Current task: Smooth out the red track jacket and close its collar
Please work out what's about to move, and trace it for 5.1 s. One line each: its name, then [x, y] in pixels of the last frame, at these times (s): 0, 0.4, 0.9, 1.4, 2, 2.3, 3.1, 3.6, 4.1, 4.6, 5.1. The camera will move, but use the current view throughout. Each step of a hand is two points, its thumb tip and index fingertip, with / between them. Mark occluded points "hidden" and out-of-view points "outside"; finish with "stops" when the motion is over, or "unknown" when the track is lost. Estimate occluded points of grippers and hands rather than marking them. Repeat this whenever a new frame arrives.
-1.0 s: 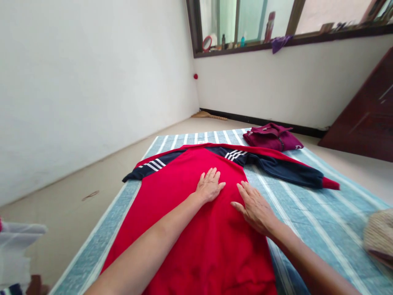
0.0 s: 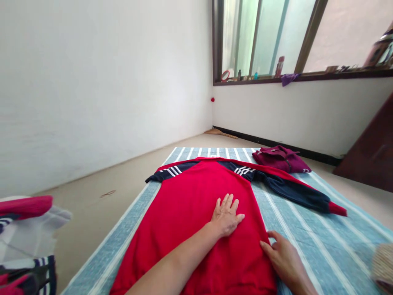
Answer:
red track jacket with navy sleeves: [200, 217] [200, 218] [199, 215] [198, 213] [202, 207] stops
left hand: [244, 216]/[239, 202] [251, 238]/[244, 216] [257, 245]/[247, 221] [256, 244]/[247, 220] [254, 238]/[248, 217] [247, 234]/[248, 218] [247, 225]/[248, 213] [247, 224]/[246, 207] [244, 224]/[246, 210] [234, 216]/[239, 204] [237, 216]/[240, 204]
right hand: [264, 239]/[263, 238] [265, 252]/[266, 236] [265, 253]/[266, 240] unknown

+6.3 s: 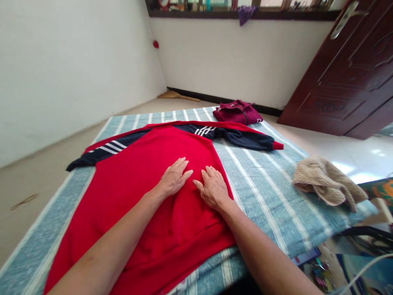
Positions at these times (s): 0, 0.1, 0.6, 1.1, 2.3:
left hand: [190, 172]/[188, 162] [187, 170]/[183, 160] [184, 173]/[177, 163] [181, 174]/[178, 163] unknown
right hand: [194, 181]/[201, 172] [194, 181]/[201, 172] [194, 183]/[202, 172] [177, 174]/[189, 161] [182, 185]/[191, 169]

